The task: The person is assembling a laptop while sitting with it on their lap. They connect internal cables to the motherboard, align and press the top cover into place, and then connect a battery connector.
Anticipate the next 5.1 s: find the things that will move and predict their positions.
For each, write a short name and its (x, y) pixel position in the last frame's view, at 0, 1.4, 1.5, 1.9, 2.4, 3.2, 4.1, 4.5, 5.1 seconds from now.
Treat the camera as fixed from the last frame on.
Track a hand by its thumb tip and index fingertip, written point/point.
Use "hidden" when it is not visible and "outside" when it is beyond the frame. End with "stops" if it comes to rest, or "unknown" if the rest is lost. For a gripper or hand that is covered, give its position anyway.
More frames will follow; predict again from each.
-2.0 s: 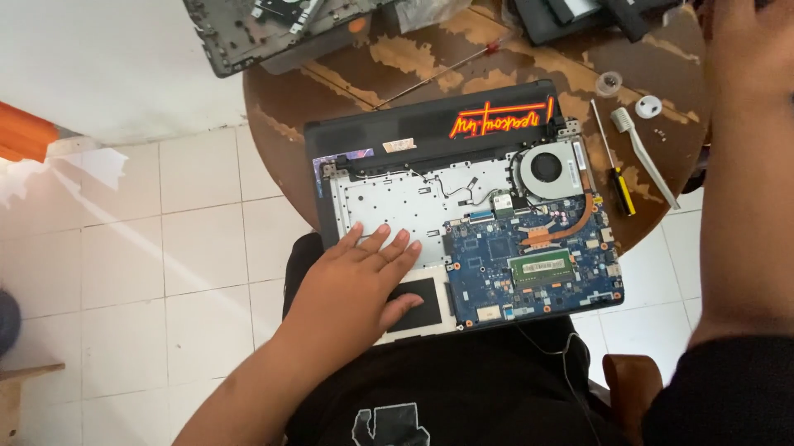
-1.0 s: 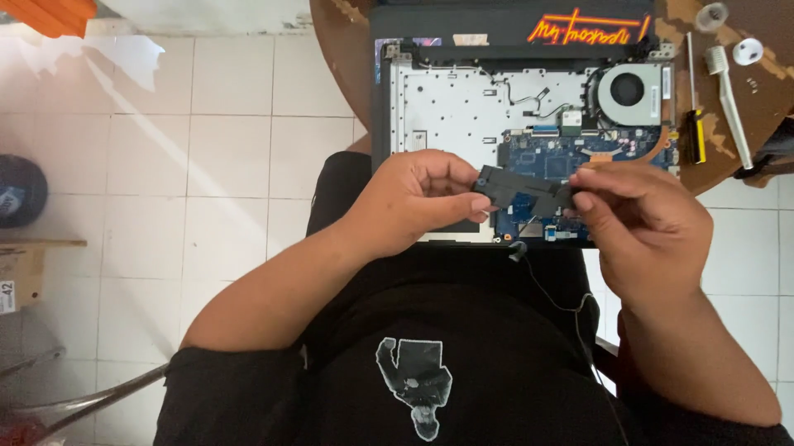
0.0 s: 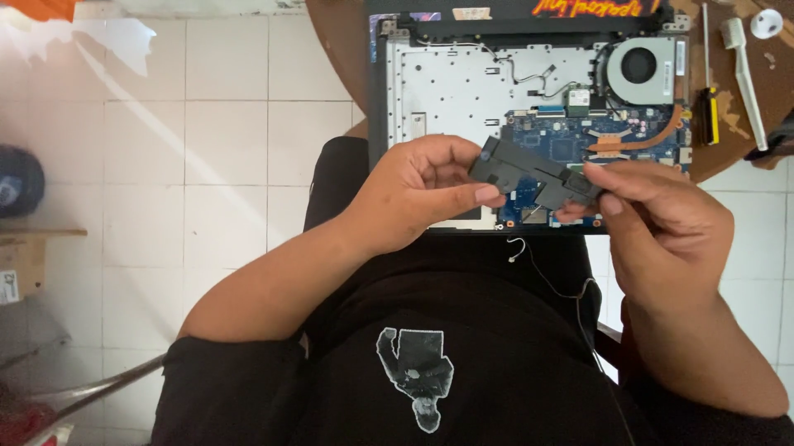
black plastic laptop speaker module: (536, 172) (481, 275) (499, 249) (554, 187) (566, 176) (601, 68) (565, 126) (566, 137) (563, 138)
left hand: (490, 195)/(499, 176) (495, 244)/(493, 254) (478, 200)/(502, 202) (474, 173)/(491, 171) (488, 171)/(487, 173) (483, 111)/(492, 96) (472, 130)/(479, 98) (475, 136)/(479, 102) (474, 139)/(480, 102)
right hand: (601, 198)/(595, 173) (519, 288)/(512, 245) (533, 267)/(551, 215) (571, 209)/(645, 169) (579, 195)/(652, 161) (630, 104)/(629, 78) (594, 140)/(580, 115) (599, 150)/(584, 127) (595, 152)/(578, 128)

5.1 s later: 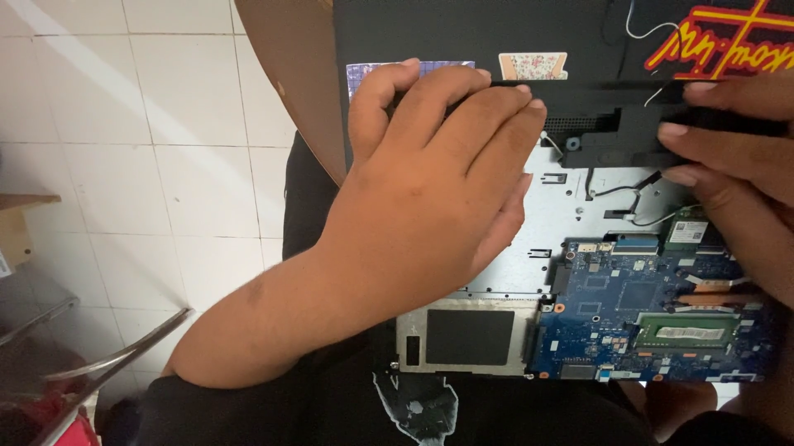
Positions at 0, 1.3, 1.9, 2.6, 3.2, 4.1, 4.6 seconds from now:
black plastic laptop speaker module: (645, 136) (646, 108) (686, 136) (593, 193) (623, 73) (613, 113) (608, 118)
left hand: (513, 170)/(533, 116) (528, 165)/(561, 91) (665, 377)/(664, 179) (593, 198)/(492, 224) (439, 103)/(524, 66) (520, 184)/(535, 106) (511, 171)/(530, 115)
right hand: (694, 168)/(676, 126) (688, 142)/(675, 97) (677, 234)/outside (652, 197)/(605, 133) (647, 127)/(671, 39) (659, 166)/(668, 78) (641, 175)/(654, 83)

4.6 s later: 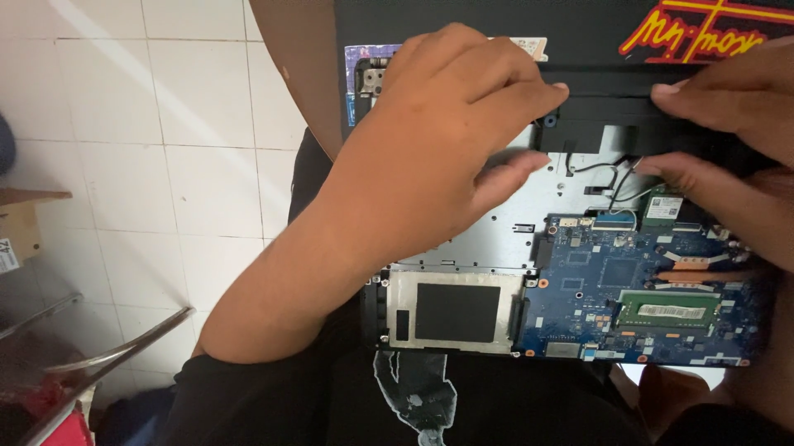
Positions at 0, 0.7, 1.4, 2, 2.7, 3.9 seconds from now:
black plastic laptop speaker module: (623, 111) (649, 85) (640, 80) (689, 25) (654, 78) (619, 91)
left hand: (534, 157)/(555, 102) (532, 135)/(570, 70) (461, 116)/(578, 24) (515, 121)/(574, 126) (489, 120)/(562, 92) (546, 127)/(582, 65)
right hand: (651, 168)/(663, 84) (675, 123)/(708, 52) (663, 127)/(701, 54) (703, 87)/(741, 23) (672, 121)/(703, 45) (631, 141)/(663, 59)

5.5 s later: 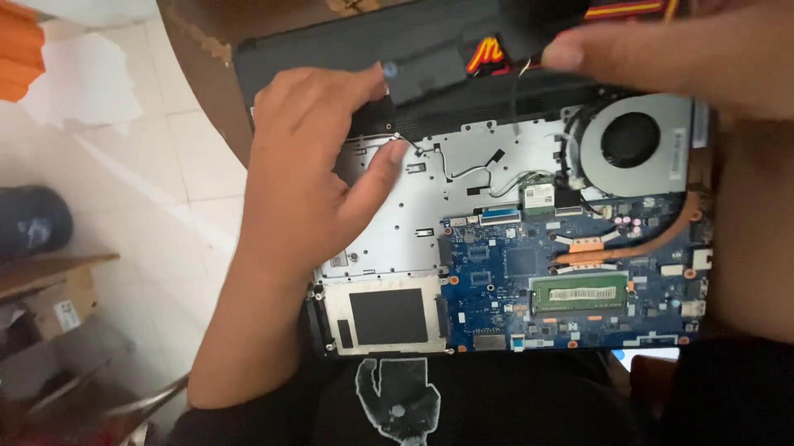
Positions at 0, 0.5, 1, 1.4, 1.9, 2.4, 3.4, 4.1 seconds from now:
black plastic laptop speaker module: (478, 33) (445, 115) (452, 127) (454, 126) (448, 130) (445, 132) (439, 132) (446, 136)
left hand: (398, 145)/(383, 83) (403, 174)/(384, 91) (420, 162)/(419, 112) (418, 160)/(416, 111) (417, 167)/(411, 124) (412, 172)/(408, 126) (413, 167)/(399, 121) (420, 173)/(406, 127)
right hand: (541, 36)/(566, 43) (494, 135)/(464, 77) (501, 110)/(480, 86) (509, 99)/(478, 88) (498, 110)/(478, 104) (507, 133)/(485, 106) (515, 107)/(507, 109) (520, 125)/(513, 114)

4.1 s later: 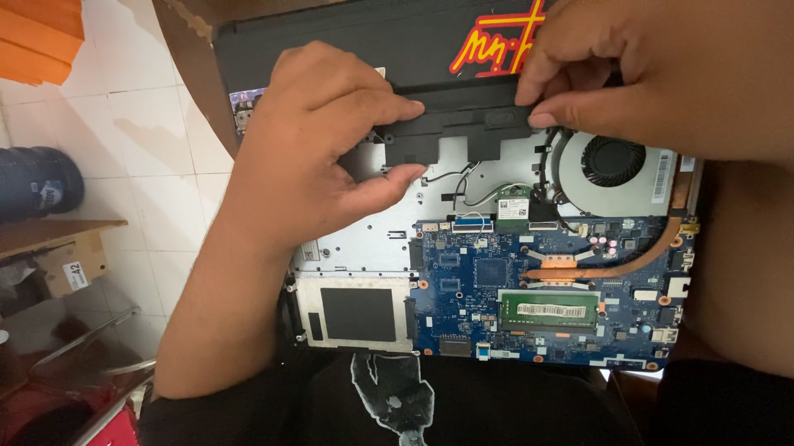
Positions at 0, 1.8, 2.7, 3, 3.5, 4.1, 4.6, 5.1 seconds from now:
black plastic laptop speaker module: (455, 126) (573, 154) (576, 161) (556, 165) (494, 169) (567, 141) (511, 143) (505, 139)
left hand: (425, 165)/(413, 115) (422, 217)/(381, 149) (406, 193)/(393, 170) (406, 195)/(400, 177) (409, 200)/(400, 175) (410, 178)/(411, 128) (395, 161)/(420, 134) (429, 176)/(431, 132)
right hand: (536, 120)/(529, 107) (703, 161)/(696, 123) (694, 148)/(691, 125) (650, 181)/(669, 111) (589, 192)/(580, 131) (642, 127)/(631, 112) (601, 159)/(579, 101) (583, 149)/(568, 107)

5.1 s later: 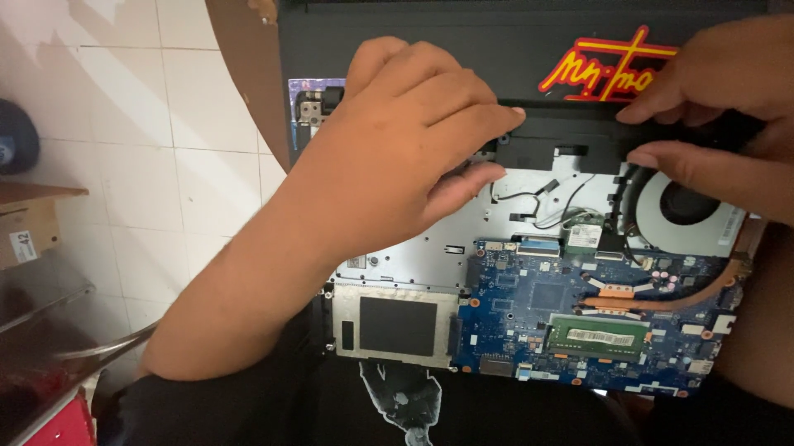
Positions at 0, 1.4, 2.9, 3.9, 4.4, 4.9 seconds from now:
black plastic laptop speaker module: (572, 136) (560, 136) (543, 140) hidden hidden (578, 65)
left hand: (497, 166)/(514, 119) (498, 168)/(508, 123) (492, 176)/(496, 122) (387, 113)/(434, 56) (404, 147)/(475, 126) (454, 165)/(467, 136)
right hand: (639, 156)/(628, 113) (605, 137)/(602, 126) (603, 132)/(588, 128) unknown

